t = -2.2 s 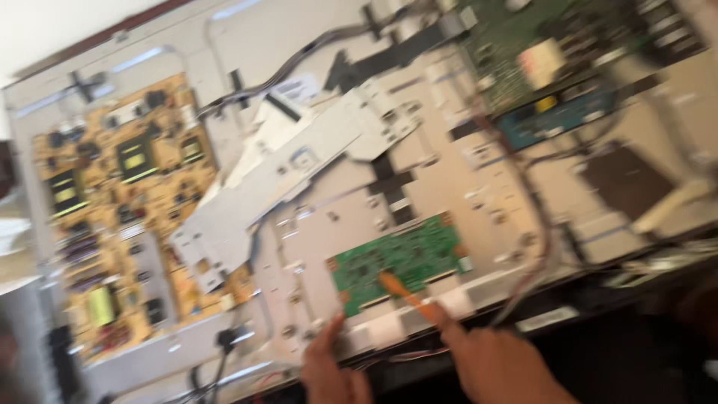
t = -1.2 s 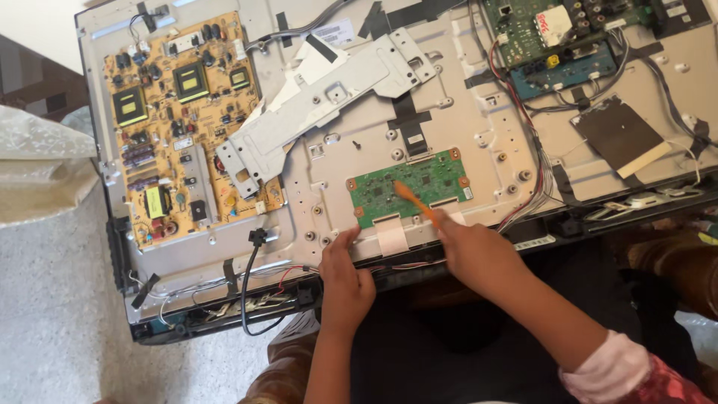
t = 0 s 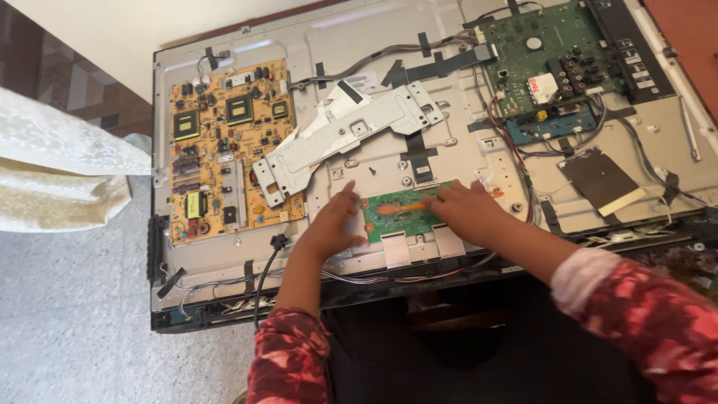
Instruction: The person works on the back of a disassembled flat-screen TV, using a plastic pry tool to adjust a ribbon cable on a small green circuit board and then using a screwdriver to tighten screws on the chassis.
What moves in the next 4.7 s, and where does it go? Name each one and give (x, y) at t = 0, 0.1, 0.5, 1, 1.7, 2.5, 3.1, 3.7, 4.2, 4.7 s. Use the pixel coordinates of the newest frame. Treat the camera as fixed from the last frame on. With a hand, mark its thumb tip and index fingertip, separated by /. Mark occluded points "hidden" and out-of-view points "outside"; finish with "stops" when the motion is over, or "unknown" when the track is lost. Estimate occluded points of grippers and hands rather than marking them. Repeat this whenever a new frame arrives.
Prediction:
orange toothbrush: (431, 205) (433, 209) (420, 234) (389, 252) (412, 243) (488, 207) (444, 187) (462, 172) (498, 173) (435, 184)
right hand: (448, 214)/(426, 199) (449, 215)/(427, 199) (441, 247)/(422, 223) (393, 263)/(394, 252) (421, 261)/(420, 246) (493, 220)/(493, 205) (458, 189)/(441, 183) (473, 181)/(453, 168) (506, 182)/(487, 172) (449, 190)/(430, 178)

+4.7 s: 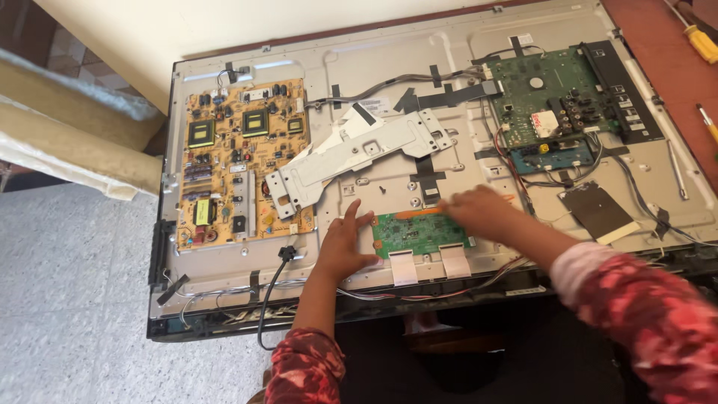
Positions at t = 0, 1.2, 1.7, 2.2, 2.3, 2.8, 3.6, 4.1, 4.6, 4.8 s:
orange toothbrush: (447, 208) (474, 220) (504, 214) (439, 233) (463, 230) (428, 240) (478, 237) (456, 233) (432, 240) (428, 246)
right hand: (460, 214)/(441, 202) (488, 230)/(460, 214) (518, 229)/(490, 210) (454, 237)/(426, 225) (485, 234)/(448, 223) (447, 246)/(419, 232) (502, 247)/(473, 226) (475, 245)/(446, 228) (460, 241)/(427, 235) (446, 241)/(430, 236)

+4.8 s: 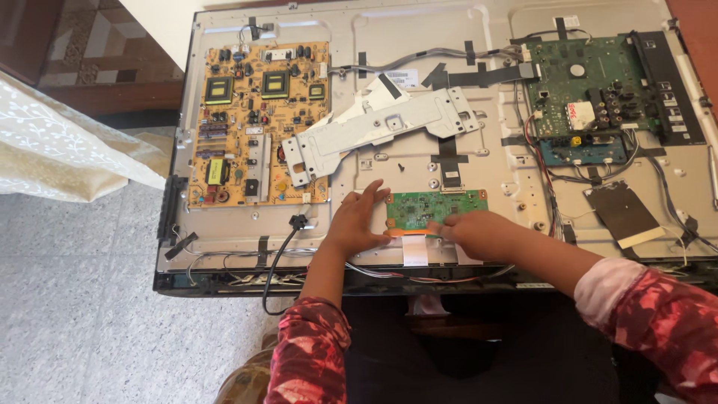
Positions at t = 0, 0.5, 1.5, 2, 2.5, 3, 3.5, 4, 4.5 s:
orange toothbrush: (438, 231) (436, 228) (478, 210) (504, 200) (528, 203) (503, 218) (489, 211) (421, 226) (411, 224)
right hand: (457, 228)/(440, 222) (444, 218)/(429, 207) (498, 218)/(464, 204) (515, 223)/(488, 206) (545, 216)/(514, 196) (533, 224)/(503, 206) (494, 218)/(481, 202) (430, 240)/(426, 223) (415, 245)/(416, 237)

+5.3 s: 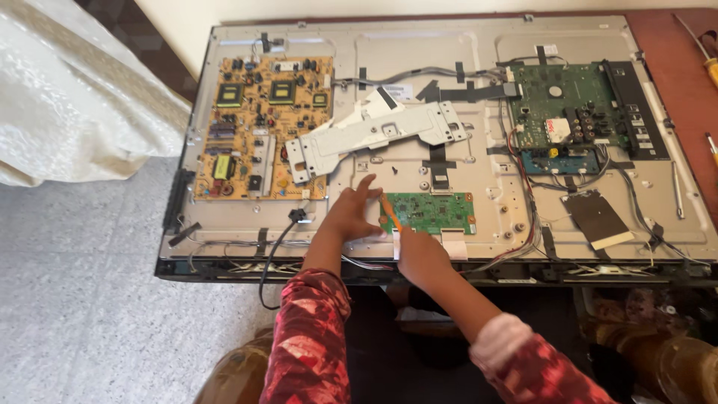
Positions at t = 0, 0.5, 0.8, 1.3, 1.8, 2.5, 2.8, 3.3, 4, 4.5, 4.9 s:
orange toothbrush: (402, 230) (412, 233) (419, 217) (425, 220) (423, 226) (426, 227) (424, 234) (417, 221) (425, 224) (430, 218) (437, 213)
left hand: (384, 237)/(376, 172) (384, 236)/(384, 174) (384, 236)/(382, 178) (380, 236)/(374, 182) (383, 236)/(379, 186) (379, 235)/(372, 184) (381, 233)/(374, 186) (380, 235)/(386, 189) (381, 234)/(382, 189) (383, 229)/(383, 187) (379, 233)/(379, 192)
right hand: (407, 249)/(407, 240) (421, 246)/(416, 236) (421, 228)/(415, 220) (425, 227)/(419, 217) (428, 239)/(427, 219) (427, 241)/(434, 221) (426, 249)/(432, 223) (419, 225)/(421, 217) (423, 231)/(417, 218) (420, 228)/(424, 222) (428, 218)/(431, 216)

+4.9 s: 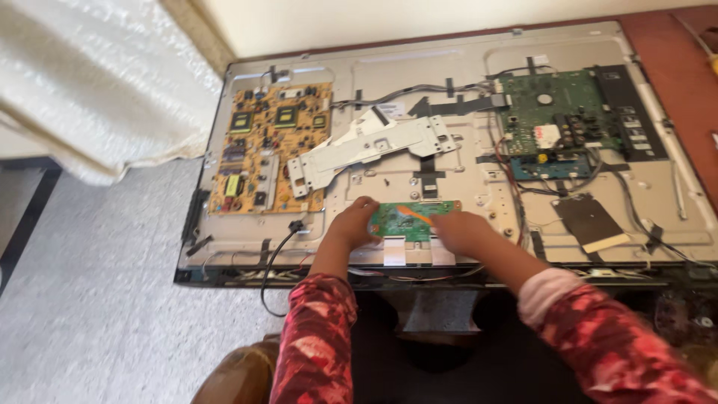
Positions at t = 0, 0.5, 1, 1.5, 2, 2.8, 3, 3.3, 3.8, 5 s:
orange toothbrush: (436, 223) (492, 212) (430, 216) (505, 222) (452, 235) (419, 222) (427, 234) (417, 219) (443, 229) (437, 251)
right hand: (427, 228)/(432, 226) (491, 219)/(483, 209) (434, 221)/(420, 208) (512, 230)/(486, 214) (455, 239)/(438, 226) (435, 233)/(423, 213) (438, 242)/(422, 224) (424, 232)/(418, 216) (449, 235)/(444, 222) (424, 243)/(427, 257)

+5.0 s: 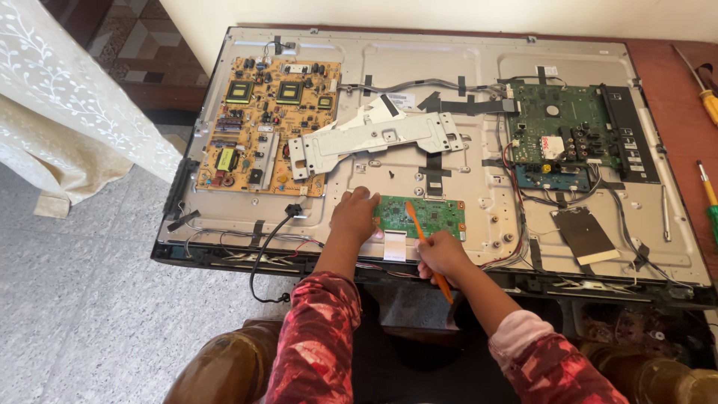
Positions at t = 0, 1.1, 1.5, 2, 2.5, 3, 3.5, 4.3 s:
orange toothbrush: (429, 250) (439, 243) (420, 242) (419, 231) (461, 231) (476, 249) (467, 240) (461, 222)
right hand: (417, 241)/(418, 255) (426, 237)/(434, 250) (411, 238)/(416, 250) (412, 233)/(423, 249) (452, 236)/(462, 242) (473, 248)/(480, 253) (473, 245)/(474, 240) (455, 231)/(465, 229)

